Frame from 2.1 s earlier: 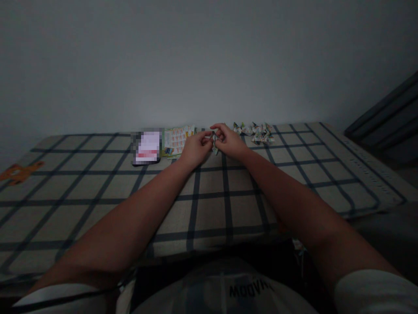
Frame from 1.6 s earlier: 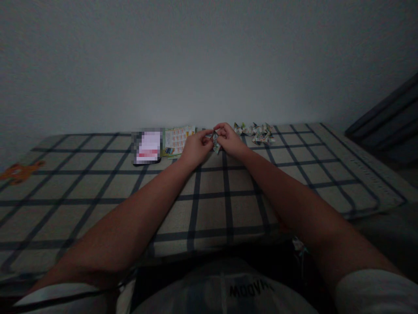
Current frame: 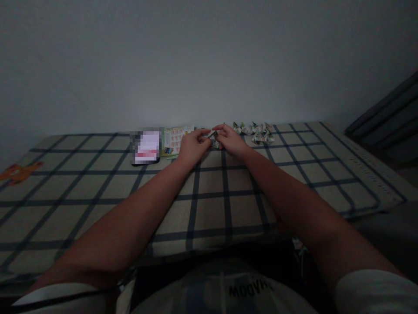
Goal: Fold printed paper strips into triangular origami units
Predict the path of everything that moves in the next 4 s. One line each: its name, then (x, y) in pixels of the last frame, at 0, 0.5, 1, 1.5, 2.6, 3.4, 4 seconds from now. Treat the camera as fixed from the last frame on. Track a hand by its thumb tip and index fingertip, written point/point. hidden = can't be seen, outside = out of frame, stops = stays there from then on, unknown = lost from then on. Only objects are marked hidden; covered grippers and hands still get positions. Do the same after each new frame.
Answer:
left hand: (208, 141)/(211, 133) (210, 142)/(211, 134) (208, 140)/(208, 130) (208, 136)/(205, 126) (210, 136)/(209, 129) (211, 137)/(211, 135) (211, 134)/(212, 133)
right hand: (213, 136)/(212, 132) (212, 135)/(215, 138) (210, 137)/(213, 135) (214, 137)/(213, 134) (209, 139)/(207, 137) (209, 139)/(208, 140) (216, 139)/(211, 133)

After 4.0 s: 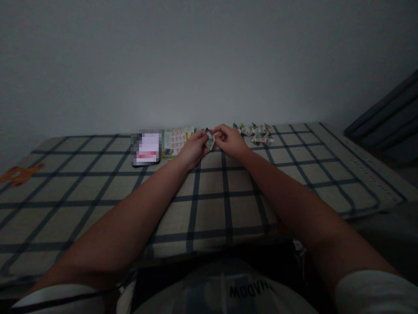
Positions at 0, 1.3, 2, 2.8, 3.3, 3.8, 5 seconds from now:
small folded paper origami unit: (210, 140) (223, 140) (245, 139) (245, 139) (245, 139) (245, 139) hidden
green and white printed paper sheet: (178, 140) (178, 140) (178, 140) (178, 140) (178, 140) (182, 134) (208, 130)
left hand: (211, 135)/(212, 134) (221, 144)/(219, 136) (220, 146)/(219, 141) (206, 138)/(206, 134) (198, 144)/(189, 133) (197, 144)/(193, 135) (199, 129)/(196, 124)
right hand: (216, 140)/(211, 135) (225, 146)/(227, 148) (246, 141)/(246, 144) (230, 140)/(231, 141) (212, 143)/(213, 146) (212, 142)/(213, 144) (218, 129)/(215, 126)

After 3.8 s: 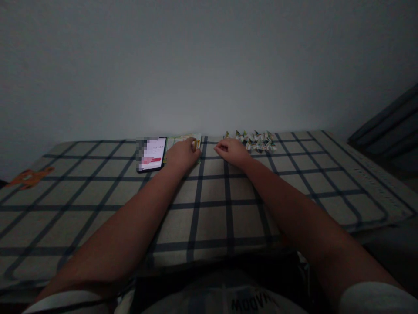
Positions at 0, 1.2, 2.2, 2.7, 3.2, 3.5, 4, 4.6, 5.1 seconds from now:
green and white printed paper sheet: (187, 141) (212, 138) (211, 133) (211, 137) stops
left hand: (200, 150)/(197, 142) (203, 136)/(200, 131) (210, 139)/(206, 134) (208, 140)/(206, 138) (208, 140)/(205, 138) (210, 141)/(209, 139) stops
right hand: (216, 149)/(216, 151) (222, 136)/(219, 133) (216, 135)/(222, 138) stops

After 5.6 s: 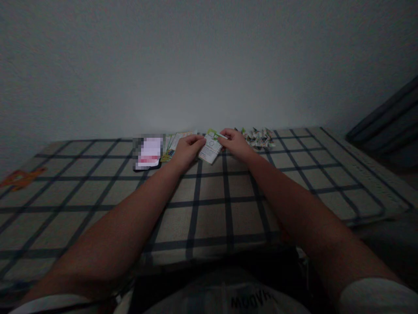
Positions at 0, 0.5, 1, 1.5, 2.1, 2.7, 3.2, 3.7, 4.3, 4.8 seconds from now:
green and white printed paper sheet: (211, 147) (211, 140) (213, 143) (214, 142) (212, 136) (209, 134) (207, 131) (205, 130) (211, 135) (209, 143)
left hand: (208, 140)/(207, 141) (206, 135)/(205, 137) (207, 141)/(205, 143) (208, 140)/(207, 142) (208, 136)/(208, 138) (205, 135)/(202, 142) (203, 134)/(201, 141) (201, 132)/(200, 140) (206, 139)/(202, 144) (209, 140)/(205, 146)
right hand: (214, 138)/(219, 140) (214, 131)/(218, 137) (215, 134)/(222, 141) (220, 125)/(221, 133) (218, 131)/(220, 136) (215, 135)/(217, 138) (214, 136)/(217, 141) (215, 138)/(215, 139) (217, 133)/(217, 135) (214, 132)/(215, 135)

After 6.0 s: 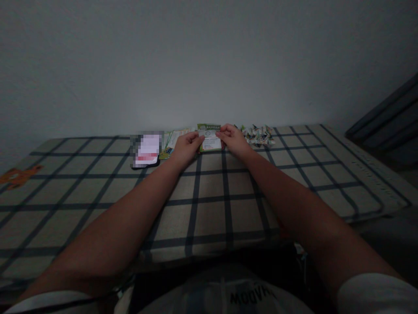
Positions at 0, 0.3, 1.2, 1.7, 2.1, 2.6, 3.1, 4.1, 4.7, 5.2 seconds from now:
green and white printed paper sheet: (210, 138) (208, 136) (202, 127) (202, 129) (206, 132) (207, 135) (207, 134) (209, 137) (208, 137) (208, 141)
left hand: (207, 136)/(204, 141) (204, 135)/(204, 139) (201, 129)/(199, 132) (198, 137)/(196, 132) (201, 129)/(200, 134) (210, 139)/(202, 140) (208, 135)/(205, 136) (210, 138)/(206, 142) (210, 139)/(206, 143) (208, 143)/(205, 143)
right hand: (211, 131)/(219, 133) (212, 135)/(218, 136) (212, 137)/(213, 130) (211, 138)/(212, 134) (210, 135)/(216, 138) (213, 130)/(214, 131) (212, 129)/(213, 134) (212, 130)/(215, 137) (212, 131)/(216, 137) (210, 136)/(214, 142)

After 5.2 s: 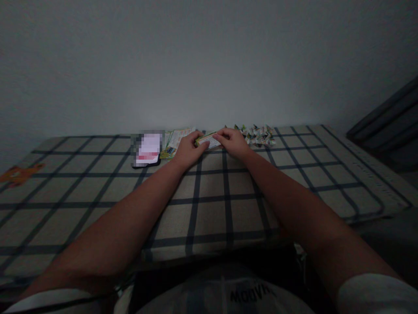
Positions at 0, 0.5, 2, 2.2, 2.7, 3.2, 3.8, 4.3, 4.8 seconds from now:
left hand: (209, 142)/(206, 142) (204, 134)/(204, 136) (206, 134)/(206, 138) (207, 135)/(207, 139) (203, 131)/(203, 137) (209, 135)/(204, 146) (207, 134)/(202, 147) (204, 131)/(200, 145) (207, 138)/(203, 147)

